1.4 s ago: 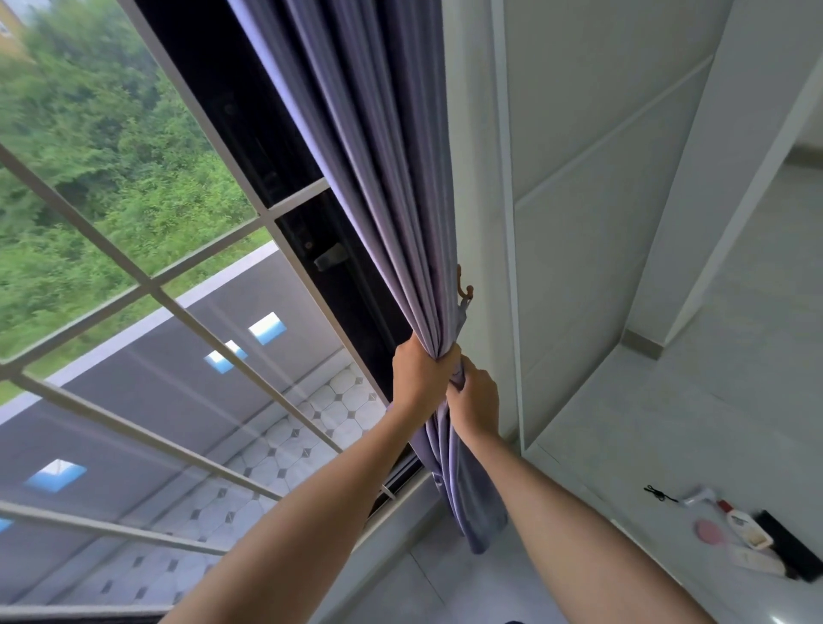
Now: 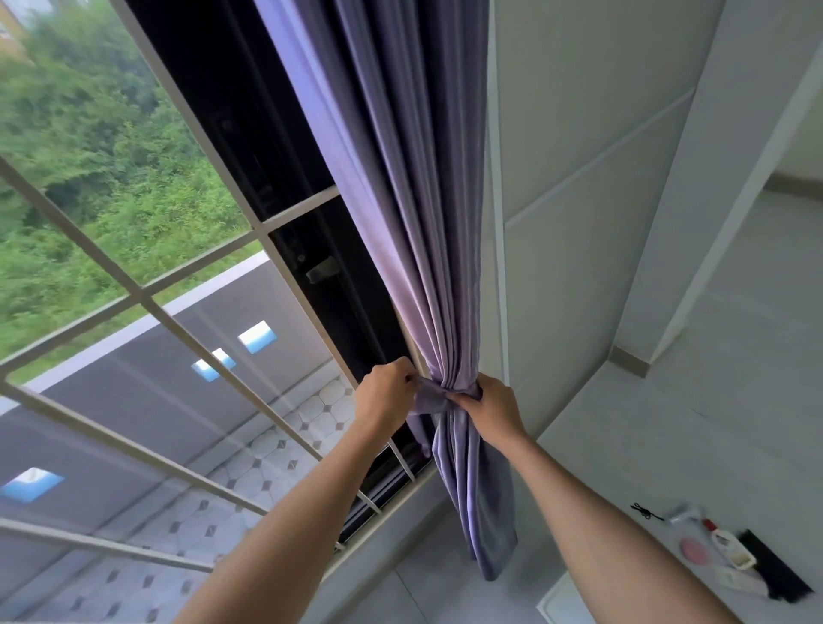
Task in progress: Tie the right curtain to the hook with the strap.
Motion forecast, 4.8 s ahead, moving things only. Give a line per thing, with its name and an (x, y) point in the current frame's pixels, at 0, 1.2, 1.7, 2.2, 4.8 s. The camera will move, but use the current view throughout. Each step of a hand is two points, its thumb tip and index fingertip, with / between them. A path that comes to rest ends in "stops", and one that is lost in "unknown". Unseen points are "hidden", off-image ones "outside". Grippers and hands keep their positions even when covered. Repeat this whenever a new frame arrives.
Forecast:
purple pleated curtain: (424, 244) (404, 255) (396, 246) (429, 235) (411, 257)
purple fabric tieback strap: (435, 396) (463, 401) (448, 392) (448, 399) (437, 406)
left hand: (408, 375)/(412, 375) (470, 390)/(451, 368) (459, 396)/(449, 373) (457, 394)/(440, 384) (445, 417)/(443, 420)
right hand: (450, 388)/(457, 384) (468, 403)/(460, 412) (469, 381)/(455, 342) (471, 381)/(471, 382) (445, 493)/(426, 439)

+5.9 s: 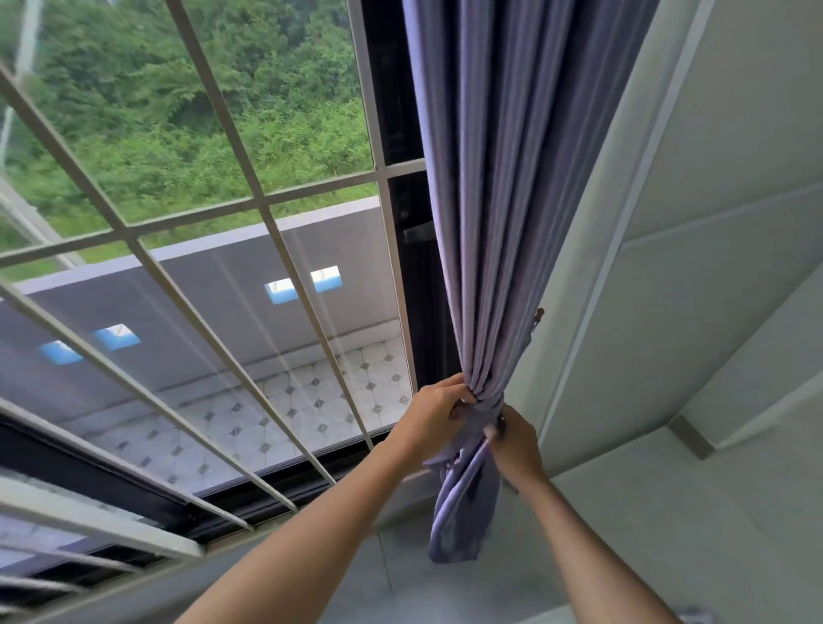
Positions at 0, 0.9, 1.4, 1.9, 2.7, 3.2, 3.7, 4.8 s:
purple pleated curtain: (499, 244) (509, 272) (540, 277) (537, 254) (489, 235) (498, 242) (452, 227) (451, 223)
purple fabric tieback strap: (473, 418) (498, 412) (527, 419) (523, 416) (515, 403) (508, 392) (498, 352) (512, 336)
left hand: (460, 403)/(477, 399) (471, 387)/(469, 379) (508, 407)/(510, 401) (507, 390)/(511, 392) (517, 417)/(506, 389) (508, 407)/(496, 382) (474, 388)/(465, 365) (473, 388)/(468, 366)
right hand: (489, 423)/(485, 422) (501, 430)/(527, 397) (515, 435)/(541, 406) (514, 434)/(528, 402) (557, 410)/(548, 374) (518, 381)/(526, 388) (506, 347)/(521, 345) (572, 318)/(549, 315)

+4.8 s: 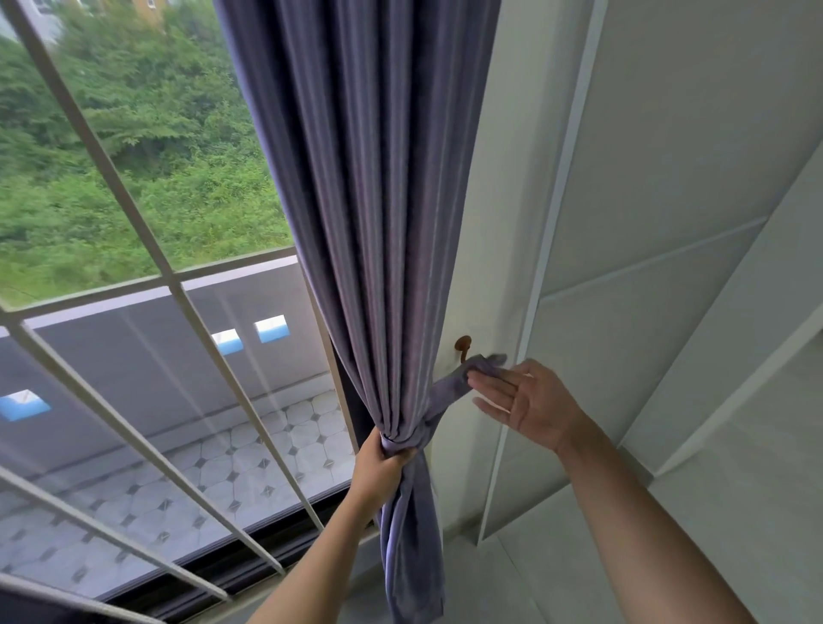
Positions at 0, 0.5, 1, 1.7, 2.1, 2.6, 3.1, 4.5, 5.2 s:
purple pleated curtain: (383, 283) (383, 280) (390, 285) (398, 286) (397, 288) (425, 303) (454, 322) (457, 301) (469, 316)
purple fabric tieback strap: (440, 399) (444, 406) (440, 413) (438, 409) (439, 414) (431, 463) stops
left hand: (412, 449)/(406, 426) (413, 452)/(404, 430) (415, 454)/(406, 429) (414, 450)/(405, 427) (417, 452)/(407, 425) (404, 492)/(398, 485) (427, 496)/(416, 499) (424, 477)/(422, 446) (390, 507)/(382, 503)
right hand: (500, 373)/(479, 371) (469, 373)/(470, 383) (472, 371)/(483, 372) (473, 366)/(473, 354) (470, 375)/(466, 387) (445, 483)/(443, 486) (459, 489)/(472, 477) (459, 489)/(467, 480) (430, 516)/(447, 518)

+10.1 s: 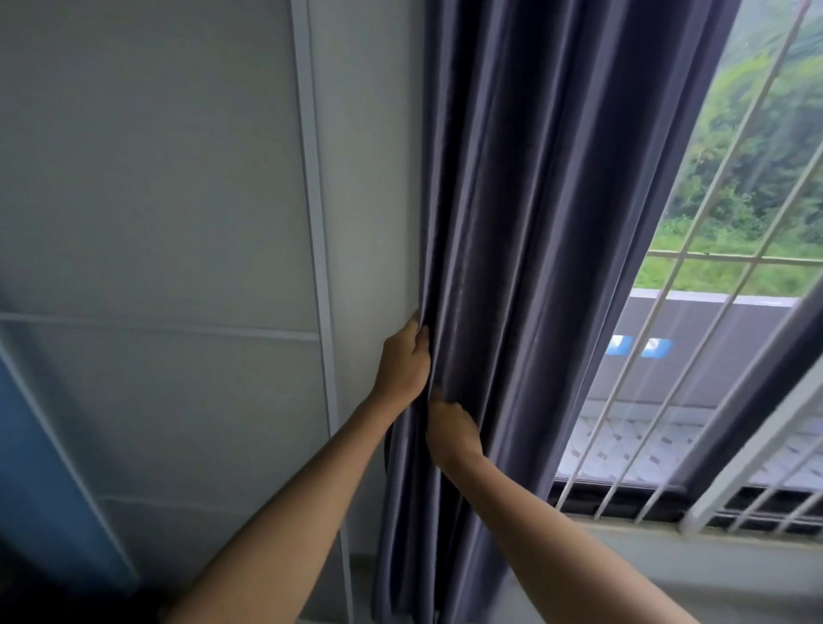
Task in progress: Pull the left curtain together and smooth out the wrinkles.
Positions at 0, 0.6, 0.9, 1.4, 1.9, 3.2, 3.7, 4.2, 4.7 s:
purple pleated curtain: (521, 244) (526, 246) (508, 265) (522, 250) (520, 262) (531, 252) (535, 256) (534, 254) (531, 245)
left hand: (422, 325)/(432, 305) (428, 337)/(434, 328) (413, 337)/(423, 312) (415, 335)/(425, 345) (417, 334)/(428, 352) (445, 338)/(436, 355) (464, 348)/(455, 365) (475, 351)/(466, 348) (457, 340)/(450, 356)
right hand: (441, 420)/(435, 389) (434, 436)/(428, 399) (512, 182)/(561, 129) (479, 375)/(477, 342) (427, 400)/(427, 359) (513, 348)/(512, 321) (468, 425)/(467, 379) (460, 424)/(453, 412) (480, 371)/(497, 317)

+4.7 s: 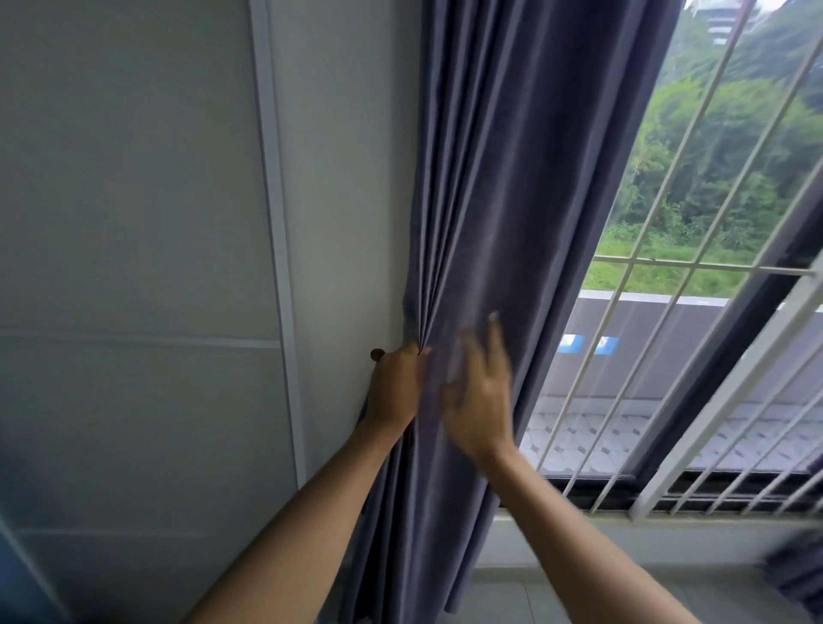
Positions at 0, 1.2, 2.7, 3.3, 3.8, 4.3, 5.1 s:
purple pleated curtain: (499, 251) (501, 260) (488, 245) (442, 259) (446, 250) (454, 270) (456, 292)
left hand: (427, 345)/(420, 361) (427, 346)/(423, 363) (426, 374)/(420, 349) (436, 347)/(422, 357) (435, 366)/(425, 363) (450, 359)/(439, 367) (480, 378)/(470, 414)
right hand: (450, 376)/(466, 322) (436, 412)/(429, 385) (523, 349)/(520, 319) (413, 400)/(417, 375) (391, 415)/(404, 400) (438, 402)/(442, 376) (480, 428)/(468, 421)

